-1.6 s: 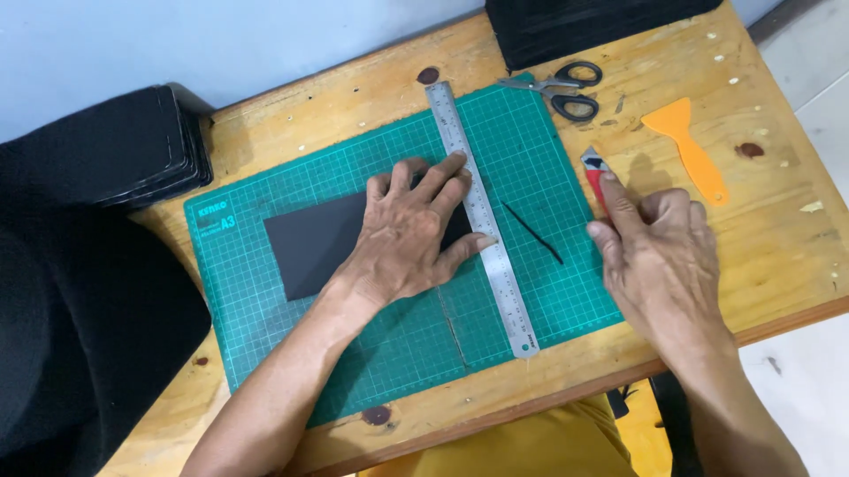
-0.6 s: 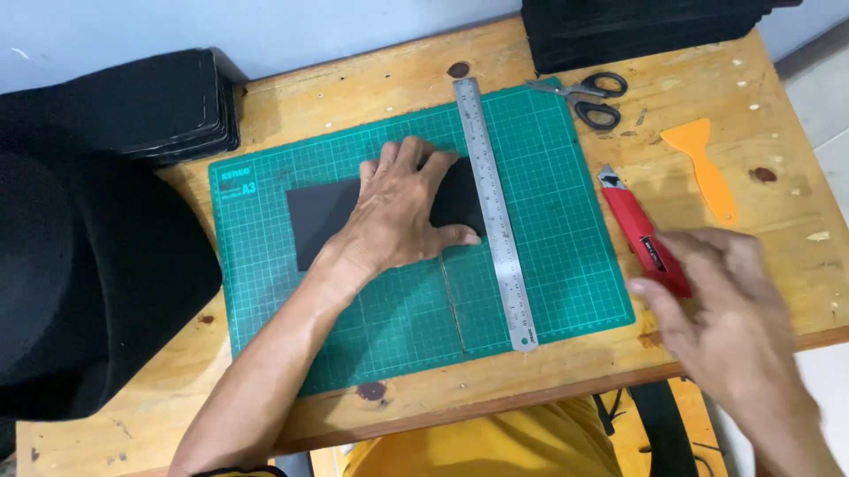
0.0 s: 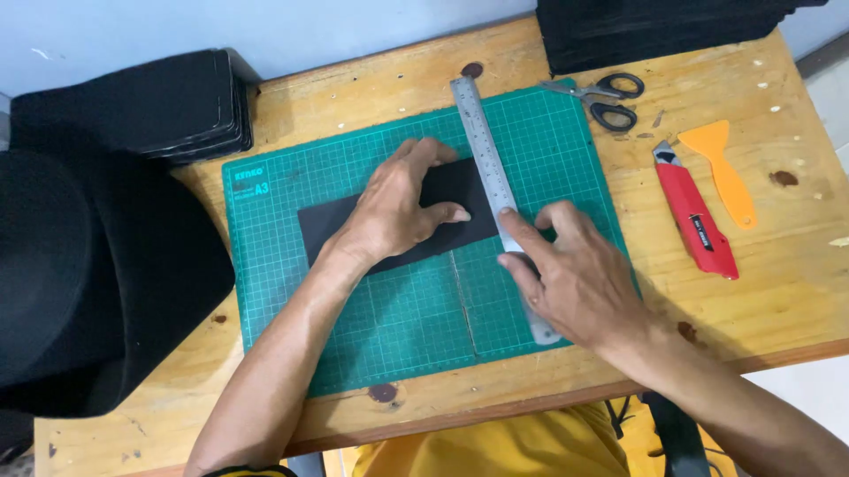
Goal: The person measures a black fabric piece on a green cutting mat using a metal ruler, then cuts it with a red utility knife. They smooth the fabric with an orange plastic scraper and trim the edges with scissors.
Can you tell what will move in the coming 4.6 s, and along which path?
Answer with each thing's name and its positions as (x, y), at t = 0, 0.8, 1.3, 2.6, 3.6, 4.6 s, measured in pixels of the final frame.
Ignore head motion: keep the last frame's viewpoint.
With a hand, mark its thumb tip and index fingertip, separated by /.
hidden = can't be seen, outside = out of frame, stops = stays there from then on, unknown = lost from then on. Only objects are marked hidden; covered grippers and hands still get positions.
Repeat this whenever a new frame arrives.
black rectangular fabric piece: (398, 220) (418, 218) (425, 187) (425, 191) (389, 133) (441, 210)
metal ruler: (505, 212) (559, 170) (602, 163) stops
orange plastic scraper: (720, 170) (720, 170) (720, 170) (720, 170) (716, 171) (748, 60)
left hand: (464, 217)/(452, 161) (452, 186)/(454, 179) (337, 180)/(347, 160) (350, 191)/(359, 162) (324, 138)/(317, 113) (390, 262)/(392, 279)
right hand: (503, 261)/(501, 214) (525, 196)/(521, 170) (522, 159)/(533, 176) (615, 105)/(612, 81) (704, 171)/(728, 149) (740, 62)/(754, 53)

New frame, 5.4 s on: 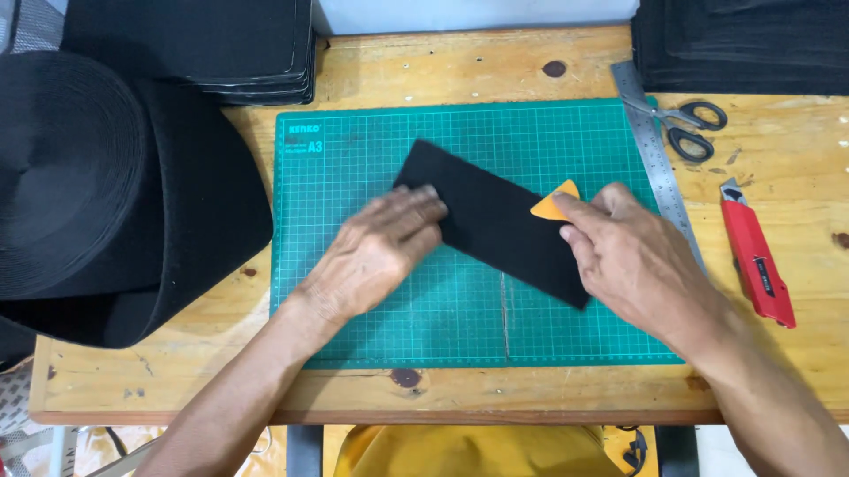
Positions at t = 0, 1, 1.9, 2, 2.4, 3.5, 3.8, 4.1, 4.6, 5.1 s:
black rectangular fabric piece: (497, 225) (499, 231) (523, 234) (524, 236) (525, 237) (522, 237) (522, 241) (514, 236) stops
orange plastic scraper: (570, 215) (528, 216) (516, 156) (512, 143) (507, 116) (489, 158) (478, 133) (485, 185) (512, 249) (463, 191)
left hand: (429, 243)/(436, 232) (505, 412)/(533, 338) (506, 402)/(557, 338) (507, 404)/(556, 338) (511, 409)/(560, 338) (505, 407)/(556, 337) (503, 408)/(557, 336) (500, 411)/(555, 335) stops
right hand: (569, 234)/(555, 197) (549, 238)/(524, 212) (531, 169)/(515, 154) (527, 154)/(511, 145) (522, 120)/(511, 110) (501, 176)/(490, 158) (488, 148)/(477, 141) (504, 204)/(488, 187) (530, 271)/(514, 240) (486, 208)/(470, 186)

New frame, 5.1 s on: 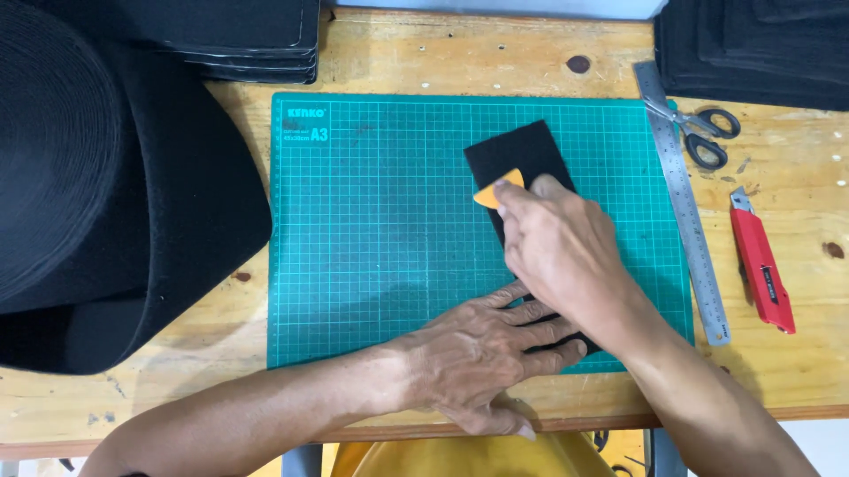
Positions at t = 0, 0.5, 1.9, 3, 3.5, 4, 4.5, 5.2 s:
orange plastic scraper: (512, 200) (482, 143) (490, 174) (575, 194) (553, 109) (656, 211) (645, 237) (630, 119)
left hand: (530, 433)/(584, 348) (533, 436)/(585, 348) (533, 434)/(585, 343) (538, 432)/(584, 348) (541, 427)/(592, 343) (559, 374)/(542, 244) (545, 318)/(486, 243) (571, 379)/(549, 288)
right hand: (515, 213)/(495, 188) (483, 144)/(469, 132) (492, 183)/(474, 166) (577, 201)/(562, 178) (555, 108)/(543, 98) (651, 215)/(642, 185) (632, 249)/(642, 216) (617, 126)/(614, 98)

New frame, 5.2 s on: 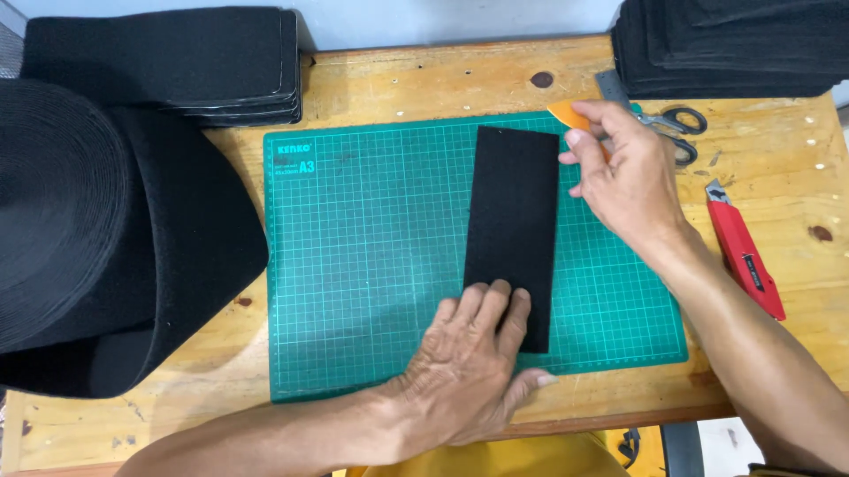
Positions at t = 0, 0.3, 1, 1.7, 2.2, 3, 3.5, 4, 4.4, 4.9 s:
orange plastic scraper: (585, 127) (590, 197) (577, 274) (517, 140) (565, 240) (515, 166) (499, 148) (551, 281) (510, 207) (472, 157)
left hand: (551, 378)/(524, 291) (557, 398)/(551, 308) (562, 401)/(575, 321) (554, 403)/(570, 323) (556, 410)/(570, 322) (558, 422)/(576, 330) (554, 422)/(573, 327) (551, 425)/(572, 335) (551, 426)/(574, 327) (554, 424)/(572, 327)
right hand: (573, 134)/(569, 109) (582, 204)/(576, 177) (577, 291)/(563, 259) (526, 136)/(516, 133) (570, 252)/(550, 229) (512, 171)/(501, 159) (507, 143)/(503, 148) (551, 299)/(538, 268) (509, 212)/(496, 200) (482, 157)/(477, 159)

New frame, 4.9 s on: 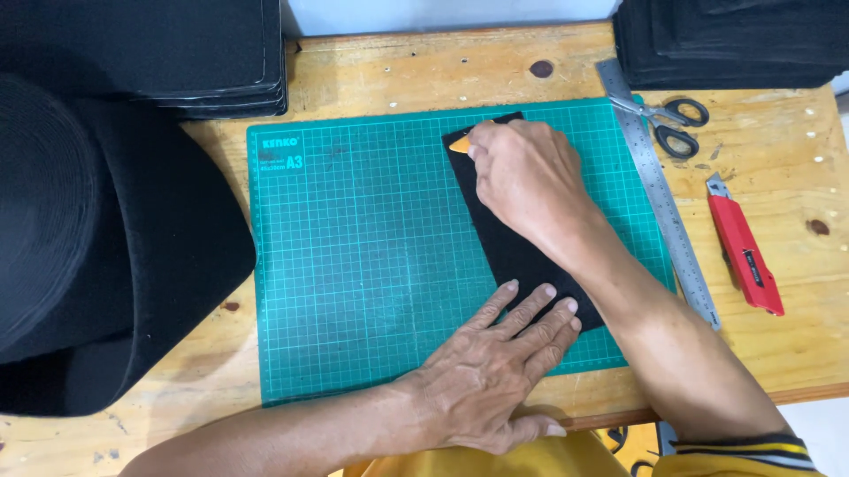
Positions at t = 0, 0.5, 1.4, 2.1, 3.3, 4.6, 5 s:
orange plastic scraper: (474, 151) (499, 184) (526, 277) (459, 159) (482, 169) (501, 152) (566, 249)
right hand: (484, 151)/(478, 153) (500, 185)/(507, 197) (528, 298)/(510, 265) (463, 159)/(456, 159) (484, 175)/(480, 176) (508, 152)/(511, 160) (572, 271)/(557, 235)

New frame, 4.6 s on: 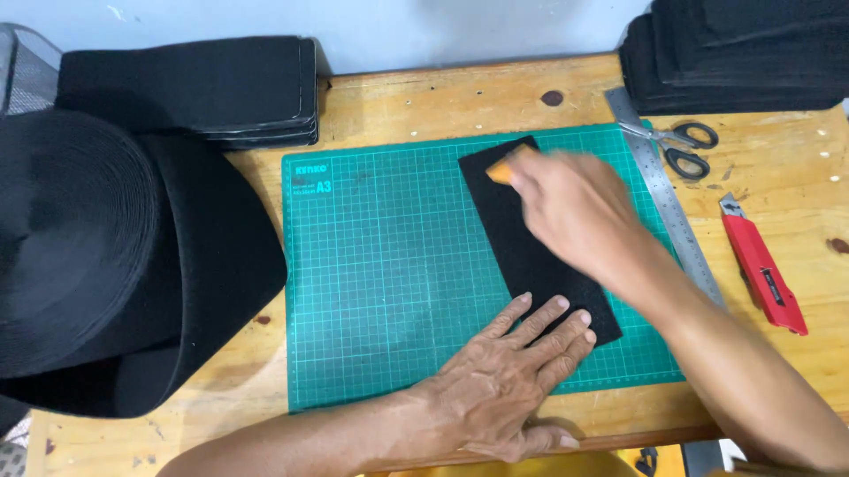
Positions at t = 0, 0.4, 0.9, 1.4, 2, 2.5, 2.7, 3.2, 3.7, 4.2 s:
black rectangular fabric piece: (539, 249) (533, 242) (537, 250) (539, 235) (537, 226) (531, 227) (531, 228) (505, 212) stops
orange plastic scraper: (516, 176) (581, 268) (542, 147) (615, 184) (619, 185) (601, 209) (605, 206) (575, 213) (574, 223) (571, 228)
left hand: (575, 441)/(594, 339) (580, 440)/(598, 333) (576, 427)/(591, 340) (566, 329)/(554, 301) (574, 322)/(558, 286) (534, 232)/(551, 212) (538, 226)/(548, 203) (510, 164)/(515, 167) (567, 213)/(560, 194) (521, 146)/(508, 156)
right hand: (523, 176)/(526, 183) (588, 288)/(572, 254) (539, 144)/(530, 134) (603, 204)/(607, 165) (606, 210)/(613, 165) (587, 242)/(611, 192) (595, 235)/(621, 186) (571, 237)/(586, 195) (564, 247)/(572, 227) (563, 251)/(578, 246)

